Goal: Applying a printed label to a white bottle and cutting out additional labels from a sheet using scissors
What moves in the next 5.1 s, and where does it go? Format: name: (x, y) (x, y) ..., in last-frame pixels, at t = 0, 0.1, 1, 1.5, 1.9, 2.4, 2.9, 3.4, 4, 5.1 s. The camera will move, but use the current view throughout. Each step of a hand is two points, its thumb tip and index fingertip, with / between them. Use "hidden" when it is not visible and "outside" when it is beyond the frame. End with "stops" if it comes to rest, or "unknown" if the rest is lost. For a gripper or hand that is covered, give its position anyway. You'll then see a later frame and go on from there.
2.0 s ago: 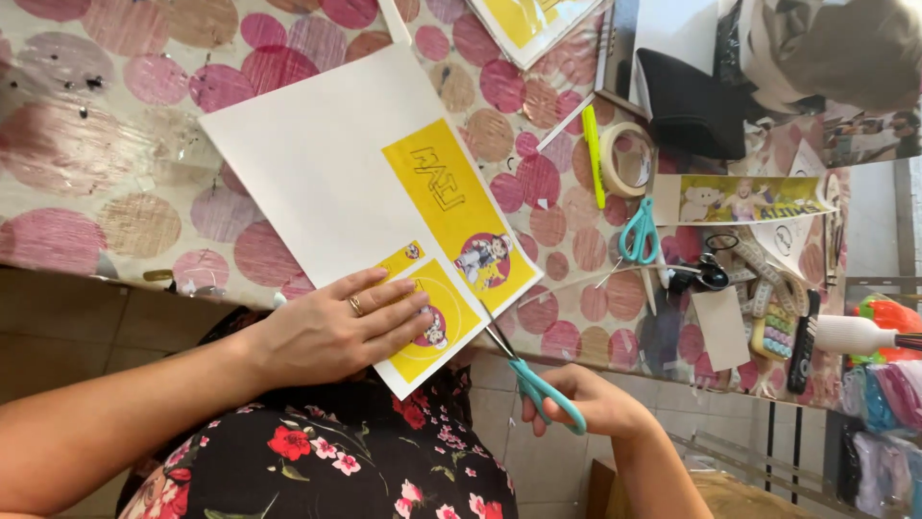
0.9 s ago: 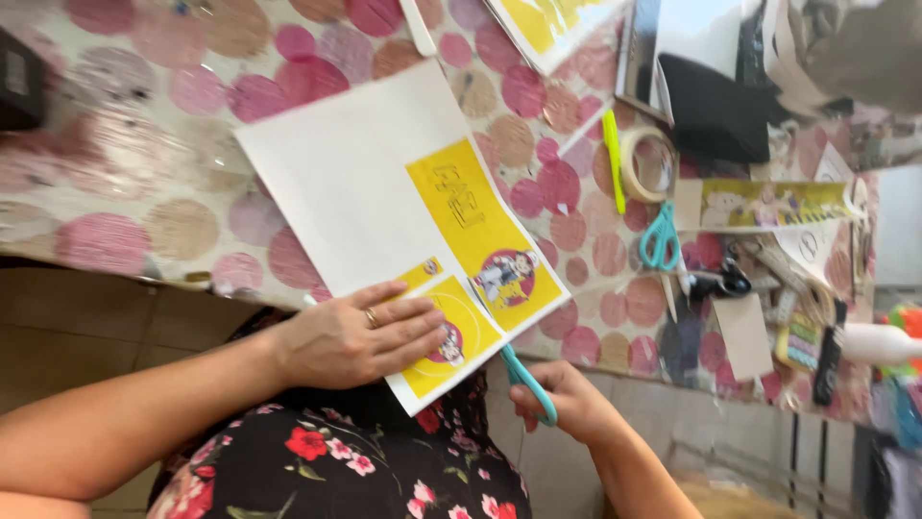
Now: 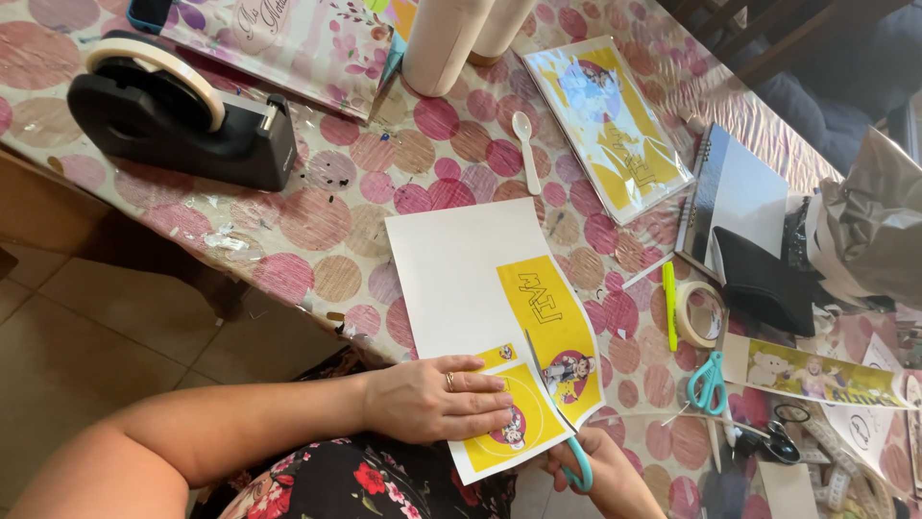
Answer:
teal-handled scissors: (571, 443) (568, 443) (544, 414) (541, 418) (536, 405) (529, 391) (650, 375) (527, 421) (594, 419) (574, 452)
white sheet with yellow labels: (486, 324) (482, 323) (475, 328) (473, 333) (479, 339) (476, 338) (465, 255) (467, 243) (503, 255) (495, 285)
long yellow MATI label: (552, 332) (552, 332) (552, 332) (552, 332) (552, 332) (552, 332) (506, 301) (504, 300) (450, 339) (450, 374)
left hand: (471, 425)/(507, 420) (470, 425)/(506, 421) (461, 435)/(496, 434) (458, 444)/(493, 444) (455, 456)/(492, 455) (451, 457)/(488, 457) (363, 308)/(422, 334) (489, 273)/(491, 269) (510, 318)/(519, 308) (501, 350)/(524, 341)
right hand: (550, 443)/(548, 466) (549, 443)/(552, 470) (548, 461)/(546, 477) (520, 428)/(506, 430) (516, 411)/(504, 422) (507, 400)/(495, 407) (598, 415)/(601, 395) (503, 388)/(526, 383) (563, 457)/(565, 416) (576, 483)/(555, 500)

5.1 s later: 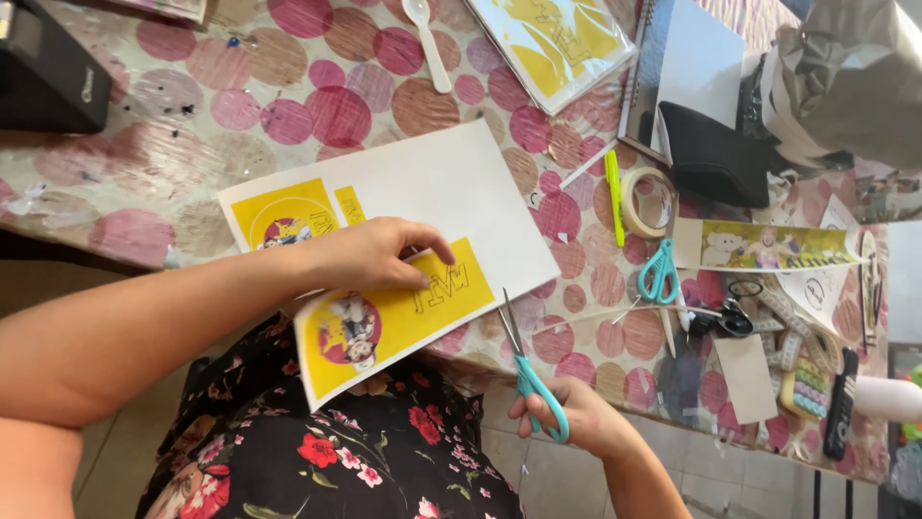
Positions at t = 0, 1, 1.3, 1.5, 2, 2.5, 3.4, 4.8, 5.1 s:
teal-handled scissors: (524, 369) (505, 344) (502, 341) (502, 337) (578, 306) (642, 144) (502, 195) stops
white sheet with yellow labels: (396, 209) (406, 200) (406, 195) (408, 194) outside stops
long yellow MATI label: (392, 314) (379, 321) (378, 319) (381, 312) (468, 163) (509, 106) outside outside outside
left hand: (422, 281)/(450, 267) (419, 292)/(449, 284) (419, 297)/(451, 288) (420, 285)/(452, 274) (488, 154)/(506, 103) (512, 177)/(528, 106) (458, 75)/outside (464, 94)/outside (464, 96)/outside
right hand: (526, 399)/(513, 417) (499, 375)/(501, 399) (490, 359)/(493, 386) (495, 362)/(495, 390) (552, 337)/(545, 326) (551, 158)/(599, 128) (489, 231)/(471, 241) (493, 237)/(477, 247) (486, 240)/(478, 250)

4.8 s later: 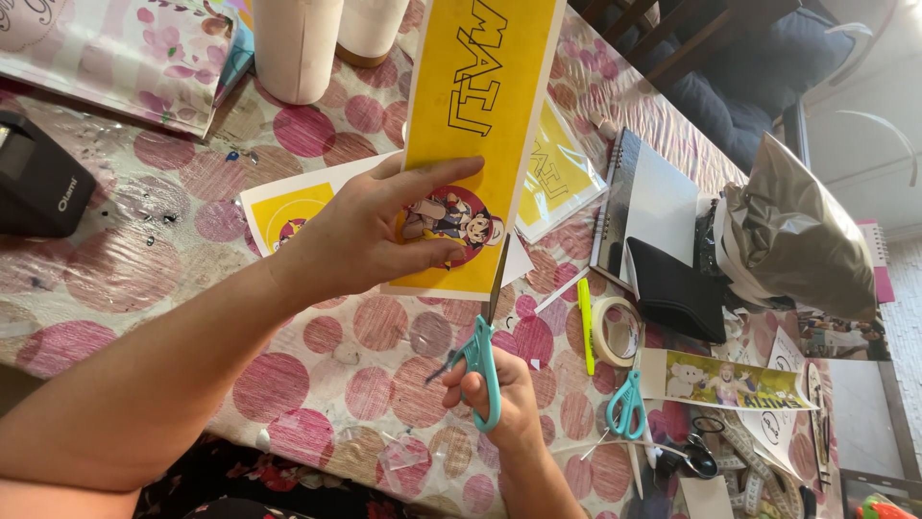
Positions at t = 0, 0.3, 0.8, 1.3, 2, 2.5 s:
teal-handled scissors: (483, 334) (481, 333) (489, 341) (489, 346) (503, 351) (508, 352)
long yellow MATI label: (468, 144) (470, 142) (478, 191) (483, 195) (493, 241) (498, 248)
left hand: (454, 256)/(473, 172) (454, 257)/(472, 171) (466, 278)/(487, 196) (470, 286)/(491, 201) (480, 312)/(500, 239) (484, 327)/(508, 249)
right hand: (466, 379)/(449, 379) (459, 378)/(449, 380) (460, 371)/(455, 381) (463, 365)/(460, 380) (469, 362)/(466, 364) (473, 364)/(467, 354)

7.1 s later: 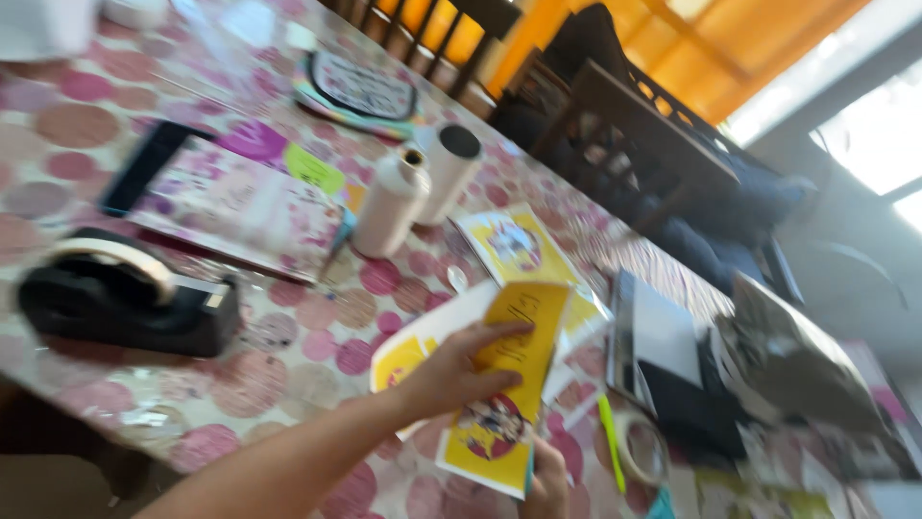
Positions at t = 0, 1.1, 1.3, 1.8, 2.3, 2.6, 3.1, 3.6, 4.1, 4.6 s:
teal-handled scissors: (532, 454) (535, 468) (543, 461) (553, 450) (559, 450) (557, 449) (653, 440) (648, 463) (525, 427) (534, 422)
long yellow MATI label: (507, 382) (516, 402) (519, 411) (524, 425) (521, 437) (520, 440) (487, 454) (482, 399) (446, 338) (462, 347)
left hand: (515, 378)/(528, 328) (523, 403)/(541, 354) (527, 416)/(547, 366) (530, 428)/(551, 379) (531, 441)/(554, 391) (531, 441)/(554, 392) (505, 408)/(534, 369) (550, 436)/(535, 462) (509, 352)/(500, 335) (517, 367)/(504, 380)
right hand: (502, 454)/(494, 449) (499, 455)/(498, 444) (506, 457)/(505, 442) (514, 454)/(514, 438) (525, 448)/(523, 431) (523, 448)/(522, 434) (579, 424)/(615, 405) (579, 422)/(620, 416) (508, 453)/(494, 452) (516, 450)/(500, 458)

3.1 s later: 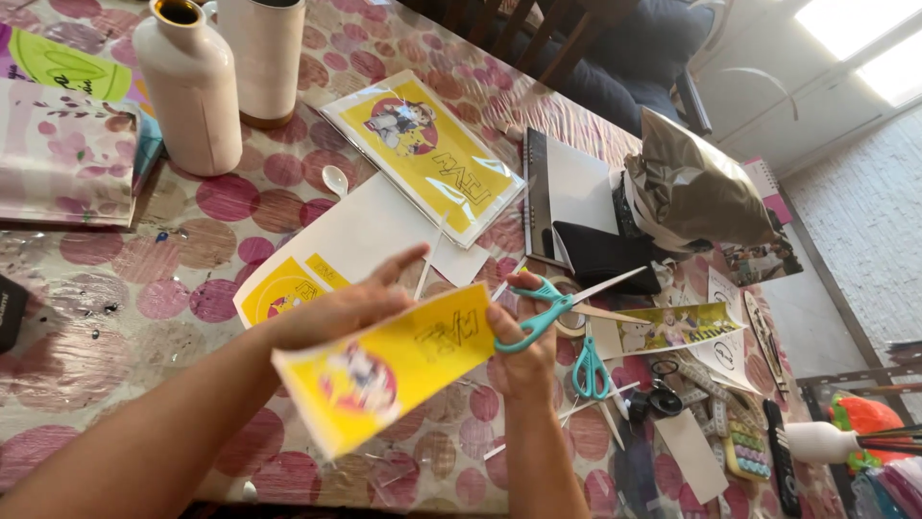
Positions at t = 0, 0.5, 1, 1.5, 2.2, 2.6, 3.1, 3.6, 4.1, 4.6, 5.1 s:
teal-handled scissors: (559, 304) (555, 327) (429, 325) (439, 318) (439, 316) (438, 316) (443, 316) (448, 317) (461, 302) (463, 299) (528, 301)
long yellow MATI label: (392, 363) (374, 309) (306, 255) (327, 260) (325, 260) (321, 259) (325, 262) (365, 269) (411, 308) (411, 306) (438, 302)
left hand: (398, 313)/(428, 263) (451, 329)/(448, 355) (384, 253)/(377, 235) (395, 268)/(388, 284) (395, 270)/(387, 288) (398, 270)/(385, 295) (403, 275)/(386, 302) (391, 290)/(375, 307) (411, 312)/(417, 297) (410, 308)/(417, 298) (405, 337)/(391, 346)
right hand: (484, 307)/(520, 279) (483, 306)/(525, 288) (411, 357)/(404, 358) (422, 352)/(413, 361) (422, 351)/(413, 361) (419, 347)/(414, 364) (419, 346)/(419, 363) (425, 341)/(424, 358) (431, 346)/(435, 351) (427, 350)/(439, 359) (467, 329)/(481, 287)

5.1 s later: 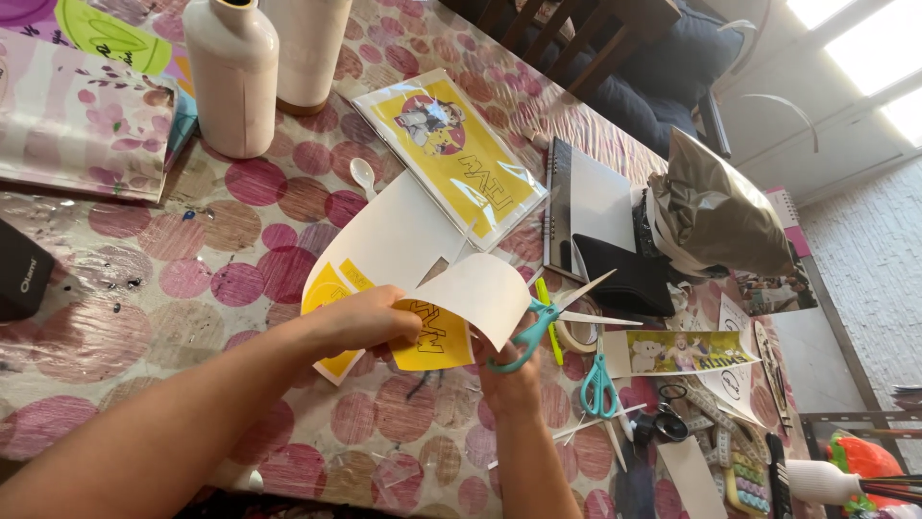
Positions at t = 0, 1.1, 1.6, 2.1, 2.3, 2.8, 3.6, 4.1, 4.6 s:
teal-handled scissors: (549, 314) (438, 338) (442, 333) (443, 324) (438, 332) stops
long yellow MATI label: (458, 306) (391, 173) (378, 166) (381, 167) (391, 168) (391, 169) (396, 176) stops
left hand: (423, 338)/(407, 346) (389, 246)/(392, 159) (391, 237)/(375, 145) (390, 242)/(377, 138) (396, 240)/(386, 147) (397, 252)/(391, 149) (401, 263)/(396, 154) stops
right hand: (486, 336)/(502, 295) (428, 373)/(411, 370) (431, 367)/(417, 372) (435, 357)/(423, 369) (430, 367)/(419, 378) stops

